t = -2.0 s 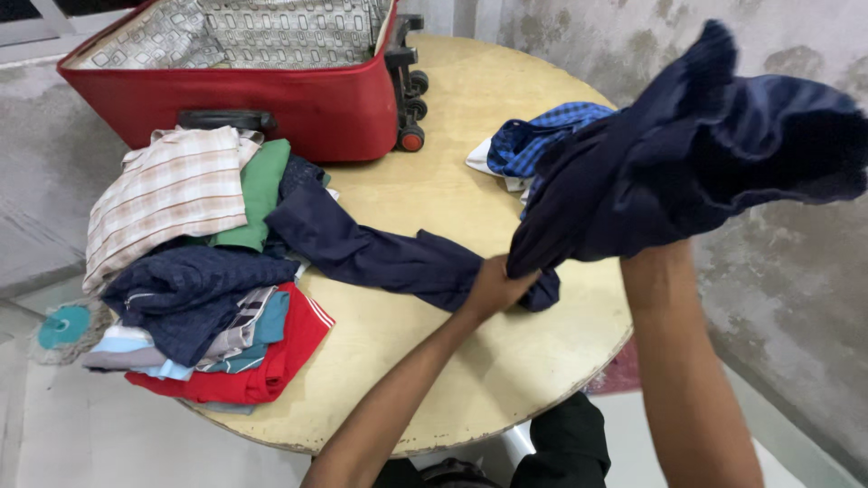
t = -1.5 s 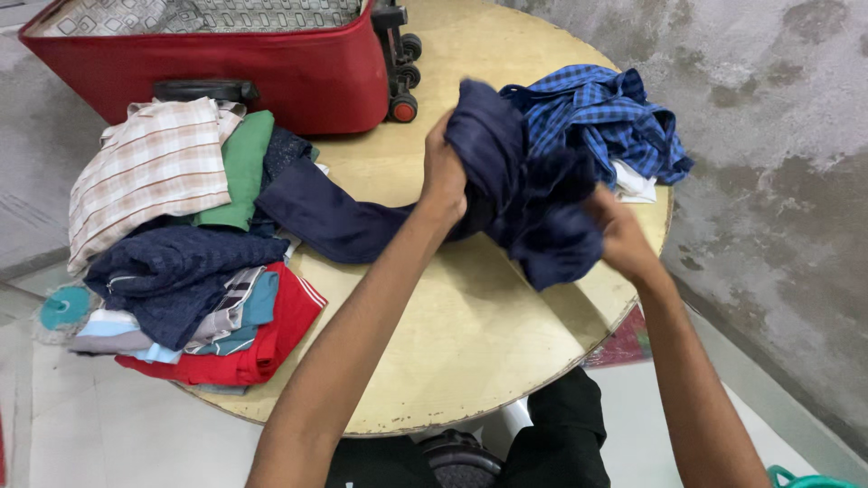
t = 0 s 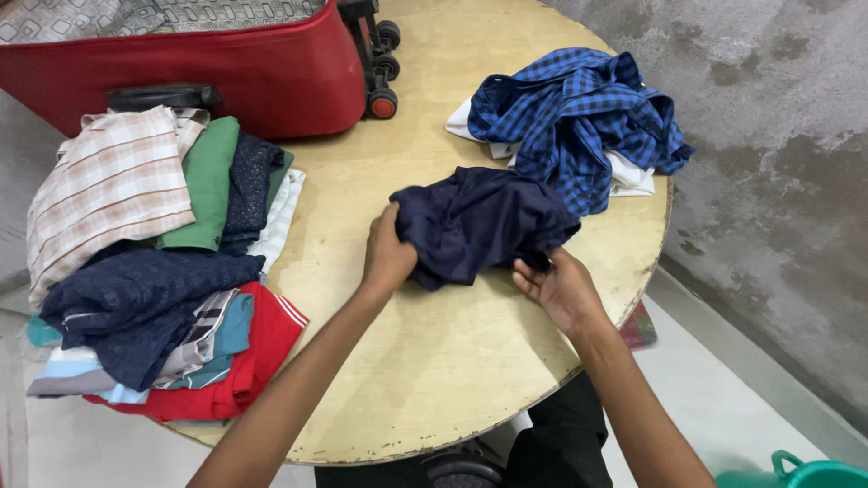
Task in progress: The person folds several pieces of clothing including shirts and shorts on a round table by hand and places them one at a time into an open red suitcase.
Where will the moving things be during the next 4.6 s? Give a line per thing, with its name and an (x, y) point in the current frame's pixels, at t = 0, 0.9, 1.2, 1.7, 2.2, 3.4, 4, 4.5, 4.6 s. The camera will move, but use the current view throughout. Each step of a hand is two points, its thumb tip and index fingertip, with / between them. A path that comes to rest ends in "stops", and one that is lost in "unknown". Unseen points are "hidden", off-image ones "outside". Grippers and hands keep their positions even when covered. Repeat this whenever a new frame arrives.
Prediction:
plain dark navy trousers: (477, 224) (491, 228) (569, 21) (535, 91) stops
left hand: (411, 236)/(396, 202) (446, 210)/(448, 181) (528, 36)/outside (467, 153)/(462, 137) (445, 216)/(441, 191) (168, 248)/(115, 203) (178, 292)/(136, 247) (150, 271)/(134, 250) (146, 254)/(126, 239)
right hand: (551, 240)/(534, 240) (563, 228)/(549, 237) (656, 65)/(631, 67) (577, 183)/(570, 170) (506, 210)/(499, 194) (327, 266)/(322, 248) (324, 288)/(321, 271) (326, 291)/(322, 275) (337, 286)/(333, 269)

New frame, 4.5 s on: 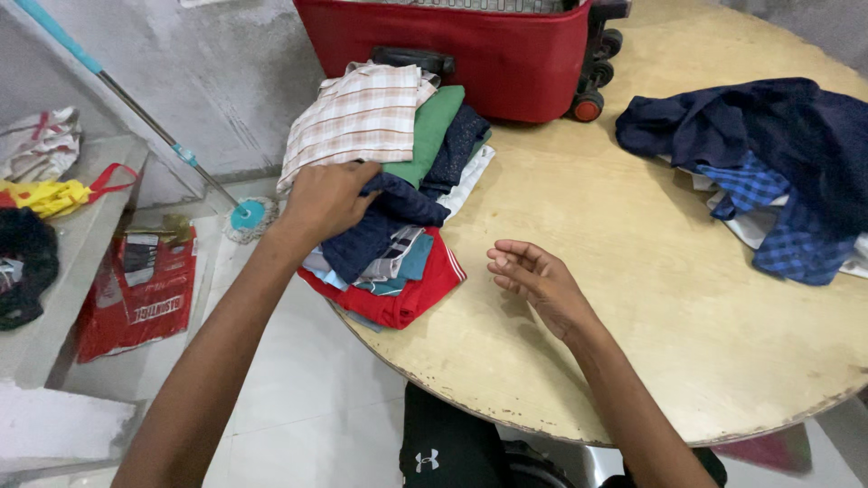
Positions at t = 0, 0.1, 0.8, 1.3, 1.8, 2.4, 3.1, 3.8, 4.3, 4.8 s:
textured navy garment with zipper: (377, 217) (386, 211) (569, 172) (716, 193) (653, 308) (645, 311) (651, 311) (625, 275) (642, 272) (638, 268)
left hand: (380, 193)/(375, 173) (389, 178)/(380, 161) (600, 86)/(590, 52) (713, 34)/(689, 40) (579, 204)/(578, 208) (622, 347)/(630, 278) (572, 239)/(598, 221) (445, 196)/(450, 186) (490, 267)/(516, 219) (488, 243)/(485, 236)
right hand: (504, 260)/(498, 246) (515, 260)/(509, 244) (535, 266)/(557, 195) (673, 268)/(662, 245) (694, 318)/(694, 308) (711, 378)/(741, 339) (720, 384)/(749, 353) (826, 344)/outside (799, 377)/(847, 327) (795, 374)/(792, 341)

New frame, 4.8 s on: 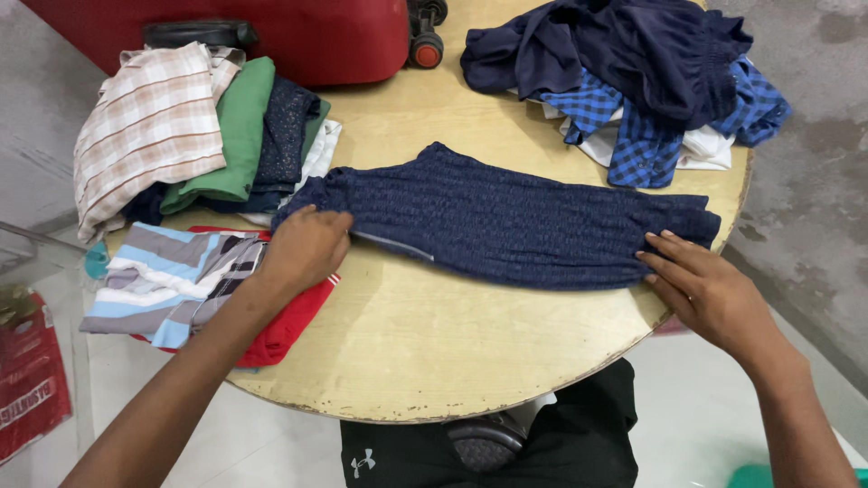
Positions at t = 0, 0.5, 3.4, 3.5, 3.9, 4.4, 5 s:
textured navy garment with zipper: (495, 221) (505, 197) (515, 102) (545, 179) (616, 184) (584, 210) (529, 249)
left hand: (344, 236)/(339, 229) (343, 173)/(334, 155) outside outside (506, 175)/(504, 151) (466, 184)/(511, 188) (445, 172)/(492, 175)
right hand: (651, 282)/(643, 252) (694, 202)/(693, 189) (533, 159)/(510, 144) (569, 143)/(543, 126) (625, 154)/(596, 135) (632, 175)/(606, 155) (597, 338)/(584, 256)

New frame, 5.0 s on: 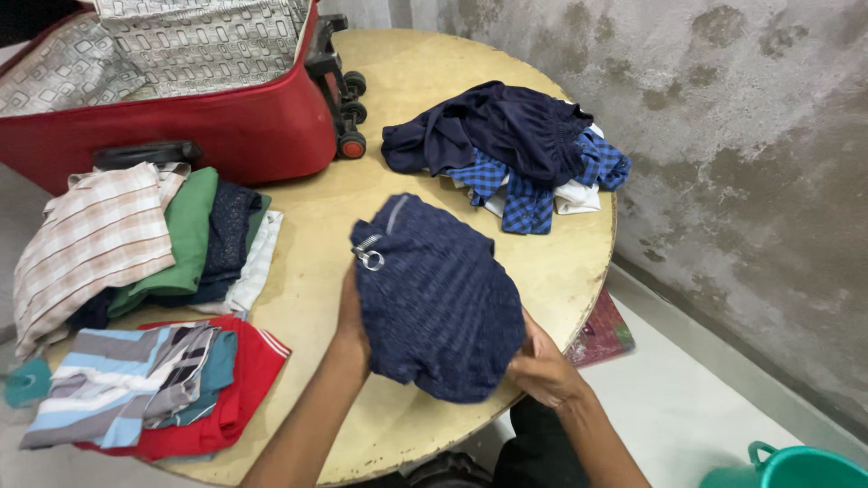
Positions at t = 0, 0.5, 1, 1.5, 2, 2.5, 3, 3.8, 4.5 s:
textured navy garment with zipper: (437, 298) (477, 322) (445, 308) (448, 299) (470, 290) (474, 268) (504, 140) (482, 133) (482, 133)
left hand: (366, 247)/(406, 245) (456, 355)/(456, 326) (411, 350)/(414, 320) (420, 343)/(419, 311) (446, 341)/(438, 309) (417, 320)/(425, 289) (440, 175)/(436, 153) (355, 281)/(339, 256) (183, 405)/(143, 384)
right hand: (505, 364)/(493, 299) (497, 369)/(496, 325) (465, 347)/(473, 311) (460, 337)/(471, 295) (494, 327)/(508, 269) (501, 279)/(518, 246) (540, 141)/(555, 115) (411, 261)/(412, 219) (234, 396)/(213, 345)

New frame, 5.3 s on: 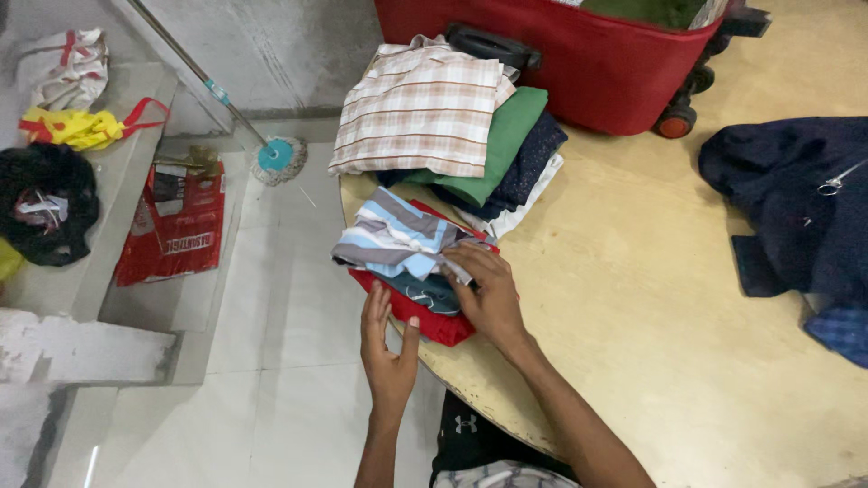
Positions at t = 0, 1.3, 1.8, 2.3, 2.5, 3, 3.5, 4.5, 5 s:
grey, light blue and black patterned cloth: (404, 241) (648, 329) (655, 336) (618, 334) (625, 330) (621, 327) (618, 336) (657, 331) (729, 353)
left hand: (413, 320)/(379, 286) (611, 366)/(619, 334) (634, 370)/(645, 354) (571, 316)/(582, 309) (580, 312)/(591, 305) (604, 333)/(603, 344) (704, 352)/(669, 337) (572, 232)/(579, 243) (682, 368)/(663, 317)
right hand: (449, 277)/(447, 257) (670, 348)/(677, 322) (705, 418)/(722, 376) (695, 388)/(718, 365) (687, 364)/(711, 340) (693, 351)/(705, 343) (699, 353)/(704, 347) (825, 384)/(825, 378) outside

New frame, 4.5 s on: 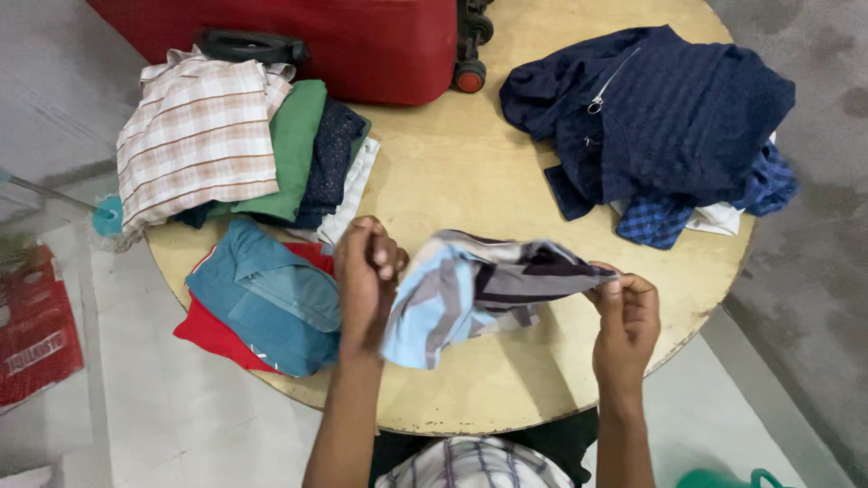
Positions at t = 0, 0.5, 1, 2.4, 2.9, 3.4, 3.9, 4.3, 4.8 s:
grey, light blue and black patterned cloth: (481, 285) (532, 287) (531, 233) (462, 193) (489, 206) (419, 205) (426, 185) (430, 212) (430, 230)
left hand: (365, 222)/(376, 230) (506, 313)/(480, 272) (419, 220)/(412, 206) (473, 140)/(505, 115) (368, 104)/(388, 79) (310, 106)/(329, 83) (368, 68)/(378, 30) (368, 118)/(381, 78) (184, 112)/(187, 76)
right hand: (614, 284)/(614, 278) (639, 250)/(638, 244) (705, 200)/(705, 202) (475, 238)/(496, 195) (559, 262)/(555, 258) (649, 249)/(641, 257) (466, 247)/(479, 221) (477, 205)/(478, 204) (619, 207)/(590, 209)

